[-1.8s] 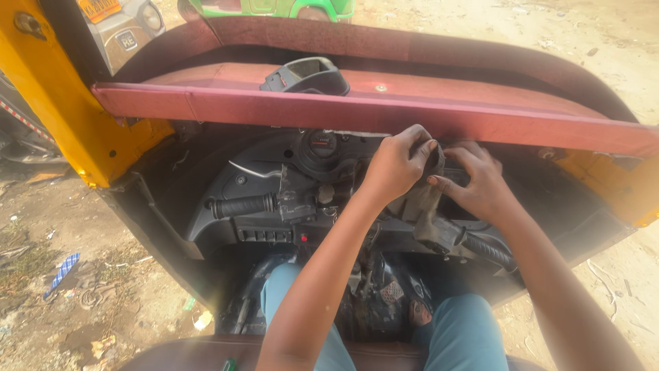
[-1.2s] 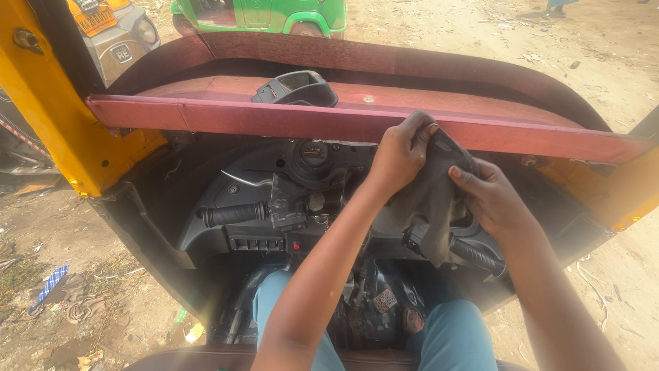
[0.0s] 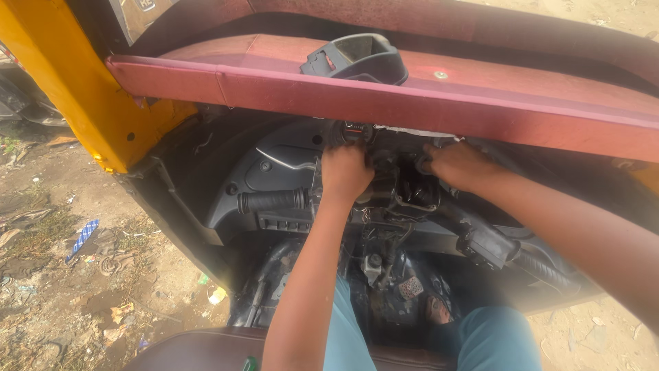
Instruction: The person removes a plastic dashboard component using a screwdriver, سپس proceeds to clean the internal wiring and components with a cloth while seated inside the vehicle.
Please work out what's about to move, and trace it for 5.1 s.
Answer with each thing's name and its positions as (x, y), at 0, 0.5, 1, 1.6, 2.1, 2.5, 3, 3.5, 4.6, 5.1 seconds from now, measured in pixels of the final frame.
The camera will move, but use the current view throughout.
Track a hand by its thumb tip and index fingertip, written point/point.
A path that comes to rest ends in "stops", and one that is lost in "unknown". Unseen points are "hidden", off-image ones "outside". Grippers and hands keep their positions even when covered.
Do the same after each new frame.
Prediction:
dark grey cleaning cloth: (430, 165) (427, 169) (451, 174) (442, 159) (441, 154) (447, 161) (441, 193) (449, 195) (465, 214) (466, 227)
right hand: (435, 171)/(426, 158) (435, 168)/(415, 168) (441, 170)/(419, 163) (447, 169)/(424, 166) (432, 173)/(426, 169) (429, 177)/(425, 169) (424, 176)/(424, 166) (416, 166)/(425, 170) (416, 179)/(441, 185) (415, 182)/(445, 199)

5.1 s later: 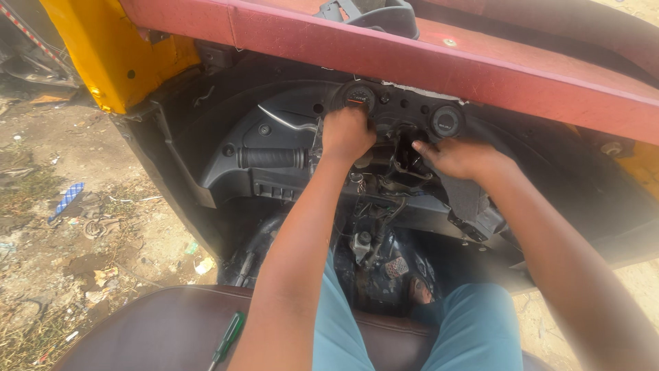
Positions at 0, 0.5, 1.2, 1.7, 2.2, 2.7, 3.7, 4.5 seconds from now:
dark grey cleaning cloth: (461, 192) (452, 173) (504, 220) (516, 147) (439, 137) (441, 124) (436, 130) (432, 118)
left hand: (367, 122)/(361, 122) (367, 124)/(363, 113) (367, 120)/(362, 117) (369, 121)/(363, 112) (369, 118)/(363, 115) (370, 122)/(364, 118) (399, 140)/(391, 130) (396, 126)/(389, 118)
right hand: (416, 145)/(443, 166) (415, 134)/(417, 129) (513, 188)/(507, 184) (552, 135)/(548, 118) (445, 132)/(437, 121) (424, 141)/(431, 130) (419, 157)/(422, 154) (410, 136)/(417, 133)

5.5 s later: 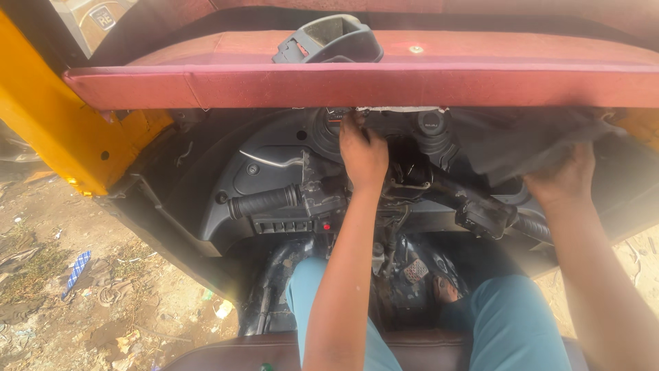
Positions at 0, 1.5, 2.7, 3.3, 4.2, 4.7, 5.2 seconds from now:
dark grey cleaning cloth: (525, 142) (381, 145) (373, 150) (371, 153) (389, 139) (393, 137) (463, 157)
left hand: (368, 131)/(358, 112) (331, 126)/(330, 111) (314, 127)/(333, 115) (318, 120)/(334, 110) (364, 126)/(359, 117) (379, 133)/(375, 124) (368, 131)/(365, 122)
right hand: (557, 128)/(546, 114) (392, 151)/(394, 147) (367, 127)/(373, 120) (374, 141)/(379, 143) (384, 143)/(385, 141) (382, 140)/(382, 142) (513, 142)/(480, 126)

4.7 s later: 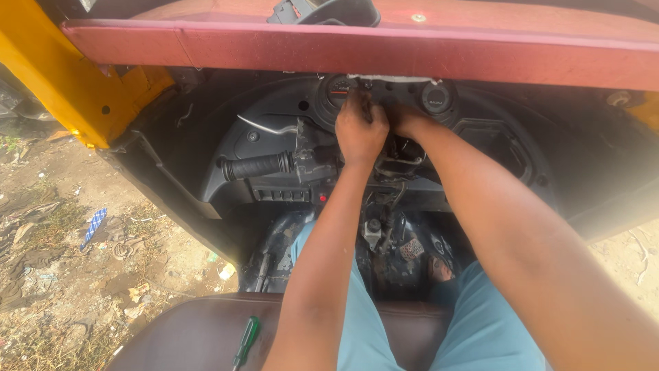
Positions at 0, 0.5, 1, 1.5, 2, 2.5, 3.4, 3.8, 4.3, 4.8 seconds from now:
dark grey cleaning cloth: (393, 111) (457, 132) (461, 142) (500, 119) (587, 156) (392, 113) (375, 123) (379, 121) (379, 115) (448, 121)
left hand: (372, 104)/(368, 94) (360, 101)/(357, 91) (369, 98)/(378, 99) (338, 86)/(350, 85) (332, 85)/(341, 80) (331, 80)/(341, 75) (346, 92)/(356, 86) (342, 92)/(355, 89) (343, 85)/(355, 81) (340, 89)/(350, 87)
right hand: (381, 113)/(382, 116) (510, 118)/(478, 100) (527, 122)/(482, 107) (512, 127)/(496, 108) (607, 145)/(612, 142) (405, 71)/(387, 75) (378, 115)/(376, 116) (390, 120)/(392, 121) (386, 105)/(379, 108) (493, 94)/(481, 82)

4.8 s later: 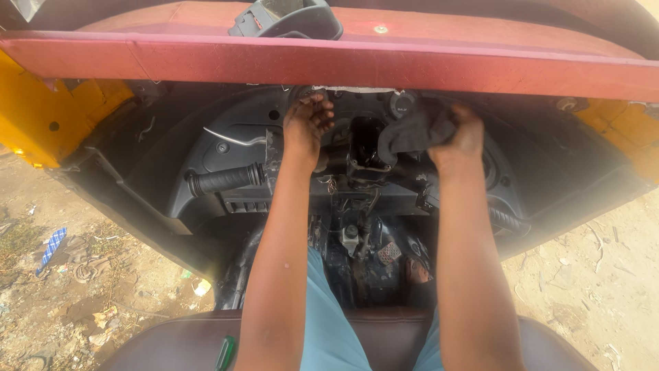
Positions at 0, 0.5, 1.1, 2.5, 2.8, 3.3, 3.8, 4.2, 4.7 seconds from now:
dark grey cleaning cloth: (414, 131) (419, 127) (350, 123) (345, 113) (337, 121) (351, 117) (351, 121) (348, 118) (415, 124)
left hand: (309, 102)/(318, 99) (319, 101)/(327, 101) (314, 107)/(321, 100) (316, 109)/(327, 105) (311, 107)/(318, 103) (315, 107)/(323, 106) (313, 102)/(325, 106) (317, 112)/(329, 112) (320, 112)/(331, 115)
right hand: (453, 105)/(442, 95) (428, 120)/(421, 118) (358, 103)/(357, 97) (353, 107)/(351, 99) (357, 122)/(357, 124) (365, 118)/(364, 117) (369, 120)/(351, 115) (369, 115)/(357, 110) (420, 92)/(427, 76)

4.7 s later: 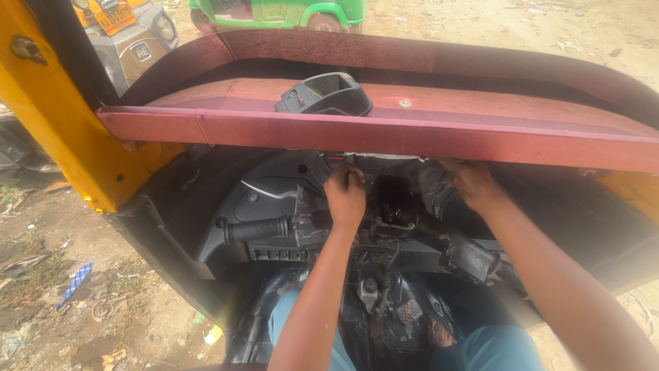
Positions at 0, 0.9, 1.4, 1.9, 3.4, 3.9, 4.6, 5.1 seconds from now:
dark grey cleaning cloth: (437, 188) (380, 186) (390, 217) (381, 193) (389, 183) (379, 185) stops
right hand: (441, 159)/(448, 146) (380, 175)/(385, 174) (395, 229)/(391, 215) (376, 205)/(380, 191) (390, 175)/(388, 169) (382, 180)/(382, 172) (379, 182)/(375, 183) (383, 184)/(384, 179)

